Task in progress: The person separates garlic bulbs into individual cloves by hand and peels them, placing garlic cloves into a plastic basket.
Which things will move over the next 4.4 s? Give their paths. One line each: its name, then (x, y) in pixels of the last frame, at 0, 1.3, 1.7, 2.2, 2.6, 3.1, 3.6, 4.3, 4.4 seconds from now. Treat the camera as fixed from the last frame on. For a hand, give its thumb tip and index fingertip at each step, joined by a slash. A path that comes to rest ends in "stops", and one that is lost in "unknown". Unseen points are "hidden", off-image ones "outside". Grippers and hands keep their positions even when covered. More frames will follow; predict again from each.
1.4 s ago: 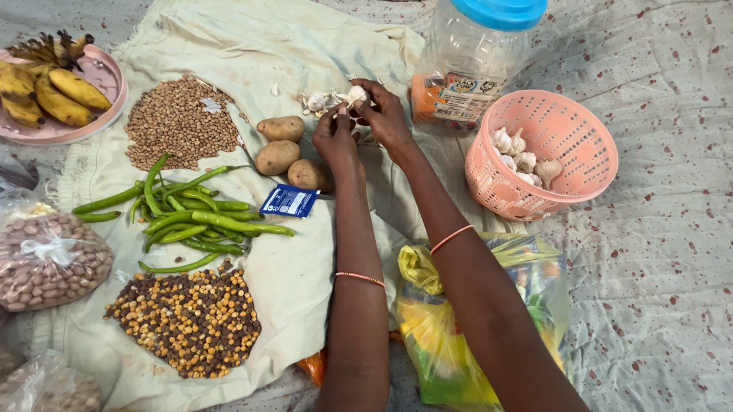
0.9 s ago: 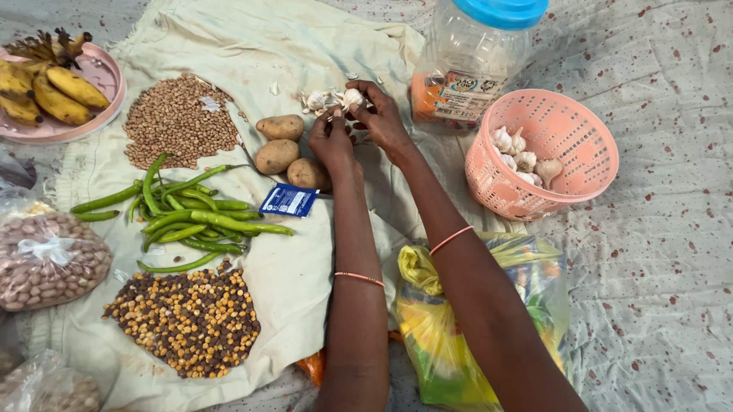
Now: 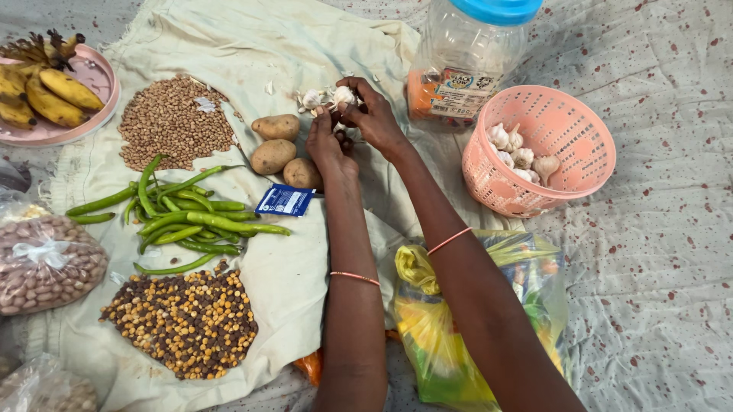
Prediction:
white garlic bulb: (342, 96) (336, 94) (340, 98) (349, 83) (349, 80) (352, 69) (358, 87) (535, 96) (552, 108)
left hand: (320, 107)/(330, 108) (310, 105)/(321, 80) (310, 105)/(329, 81) (314, 100)/(332, 75) (322, 99)/(324, 75) (340, 102)/(308, 75) (346, 104)/(324, 81) (500, 100)/(506, 91) (513, 109)/(520, 94)
right hand: (340, 105)/(339, 86) (335, 106)/(331, 83) (337, 110)/(330, 89) (346, 84)/(339, 74) (348, 80)/(339, 68) (351, 67)/(339, 57) (362, 81)/(345, 74) (521, 108)/(536, 88) (536, 116)/(552, 96)

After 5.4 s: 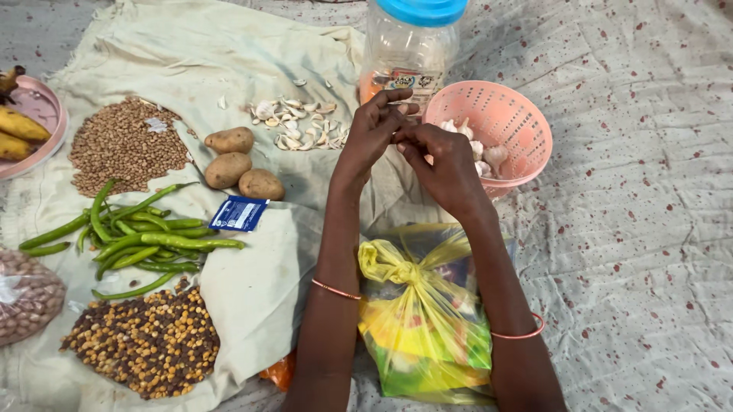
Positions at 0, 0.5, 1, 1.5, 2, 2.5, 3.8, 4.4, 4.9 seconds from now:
loose garlic cloves: (305, 127) (305, 127) (305, 127) (305, 127) (288, 124) (292, 131) (306, 142) (328, 170) (328, 170)
left hand: (404, 107)/(409, 90) (372, 118)/(377, 99) (325, 119)/(325, 111) (271, 85)/(265, 66) (236, 102)/(238, 100) (267, 117)/(261, 98) (283, 137)/(281, 133) (293, 127)/(293, 126) (289, 159)/(291, 159)
right hand: (401, 145)/(402, 132) (378, 164)/(375, 153) (353, 191)/(352, 182) (315, 114)/(310, 112) (293, 105)/(286, 87) (310, 111)/(303, 88) (326, 119)/(302, 111) (346, 148)/(324, 142) (338, 244)/(324, 240)

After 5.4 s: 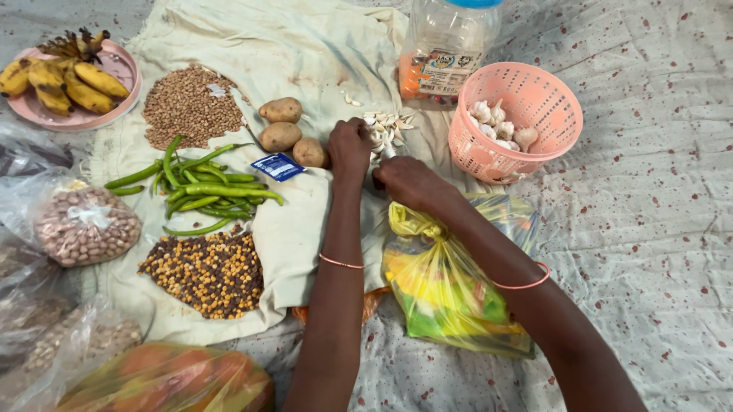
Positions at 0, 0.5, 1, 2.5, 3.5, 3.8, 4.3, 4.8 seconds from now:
small garlic bulb: (387, 152) (387, 152) (387, 152) (483, 74) hidden hidden hidden hidden
loose garlic cloves: (387, 129) (380, 132) (376, 133) (410, 102) (410, 102) (410, 102) (410, 102) (390, 122)
left hand: (363, 128)/(363, 124) (355, 119)/(345, 97) (350, 118)/(355, 101) (466, 84)/(474, 61) (515, 107)/(532, 76) (514, 103)/(529, 67) (456, 79)/(473, 66) (364, 120)/(369, 118)
right hand: (392, 186)/(388, 185) (293, 147)/(271, 125) (392, 119)/(386, 115) (482, 74)/(487, 57) (542, 79)/(546, 61) (542, 71)/(533, 58) (488, 72)/(480, 50) (400, 141)/(399, 118)

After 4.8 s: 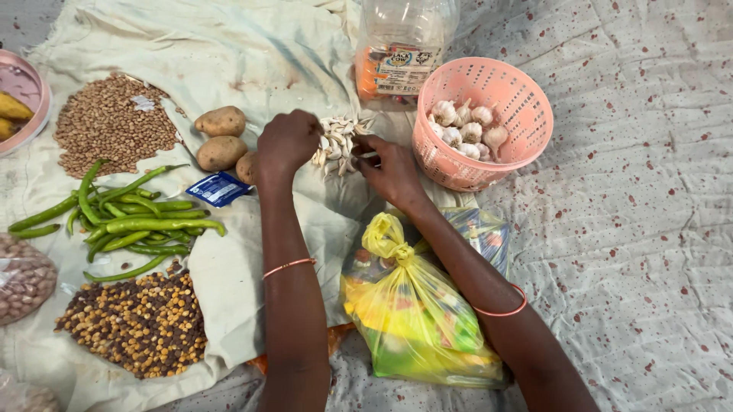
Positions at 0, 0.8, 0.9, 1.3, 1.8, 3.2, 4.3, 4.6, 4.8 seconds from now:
loose garlic cloves: (340, 142) (339, 145) (340, 146) (343, 148) (348, 146) (358, 140) (365, 135) stops
left hand: (313, 137)/(320, 132) (326, 186)/(314, 166) (330, 188)/(322, 169) (331, 176)/(328, 163) (339, 163)/(332, 156) (351, 141)/(353, 134) (447, 115)/(464, 79) (449, 127)/(470, 91) (441, 129)/(463, 91)
right hand: (355, 160)/(353, 133) (345, 180)/(340, 156) (344, 180)/(338, 156) (344, 182)/(341, 155) (347, 177)/(344, 153) (367, 149)/(362, 136) (469, 87)/(467, 74) (478, 92)/(474, 79) (471, 99)/(466, 83)

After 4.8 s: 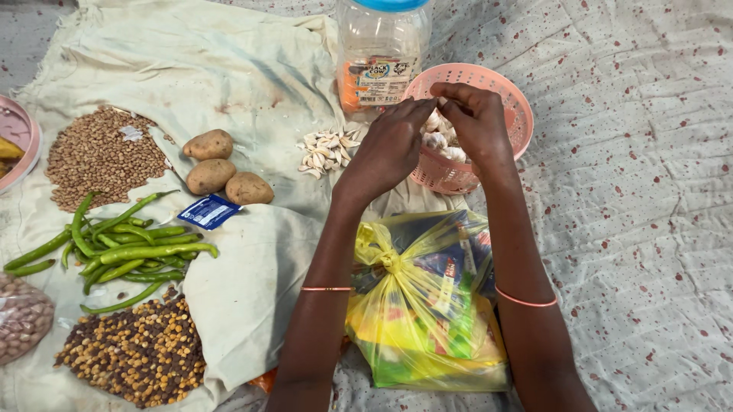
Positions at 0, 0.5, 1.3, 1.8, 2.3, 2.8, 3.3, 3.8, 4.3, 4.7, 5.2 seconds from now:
loose garlic cloves: (326, 151) (326, 151) (326, 151) (330, 152) (334, 153) (340, 157) (344, 160) (344, 158) (348, 158) (351, 155) (353, 148)
left hand: (413, 136)/(431, 99) (405, 134)/(428, 102) (332, 140)/(341, 124) (313, 182)/(317, 165) (327, 191)/(320, 166) (333, 192)/(331, 170) (337, 180)/(337, 160) (338, 177)/(335, 152) (346, 167)/(344, 153) (334, 158)/(336, 148) (345, 164)/(354, 150)
right hand: (442, 104)/(436, 89) (436, 99)/(432, 84) (360, 144)/(354, 128) (353, 179)/(350, 150) (345, 189)/(334, 146) (346, 187)/(338, 160) (351, 182)/(345, 160) (347, 185)/(340, 160) (345, 188)/(341, 158) (350, 180)/(346, 166) (360, 159)/(350, 143)

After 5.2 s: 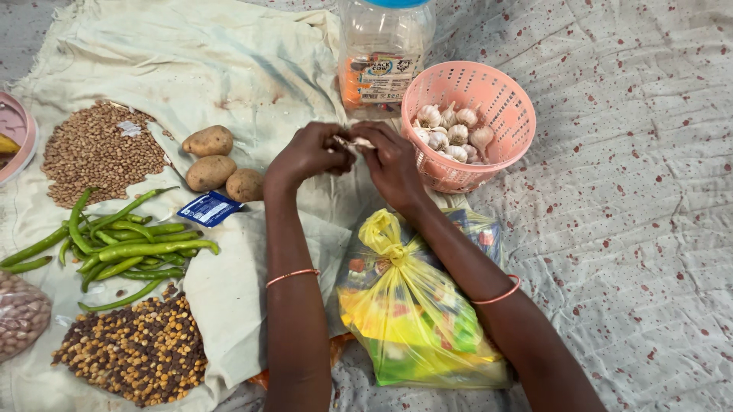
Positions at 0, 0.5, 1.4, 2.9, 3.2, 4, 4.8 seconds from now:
loose garlic cloves: (355, 143) (321, 151) (321, 151) (321, 151) (321, 151) (333, 149) (332, 149)
left hand: (346, 159)/(355, 145) (400, 109)/(410, 86) (449, 118)/(453, 90) (301, 95)/(300, 74) (287, 123)/(285, 104) (321, 177)/(311, 152) (324, 168)/(322, 158)
right hand: (362, 154)/(352, 138) (421, 114)/(407, 95) (463, 112)/(464, 62) (350, 168)/(334, 150) (326, 223)/(306, 205) (345, 171)/(337, 143) (342, 177)/(332, 157)

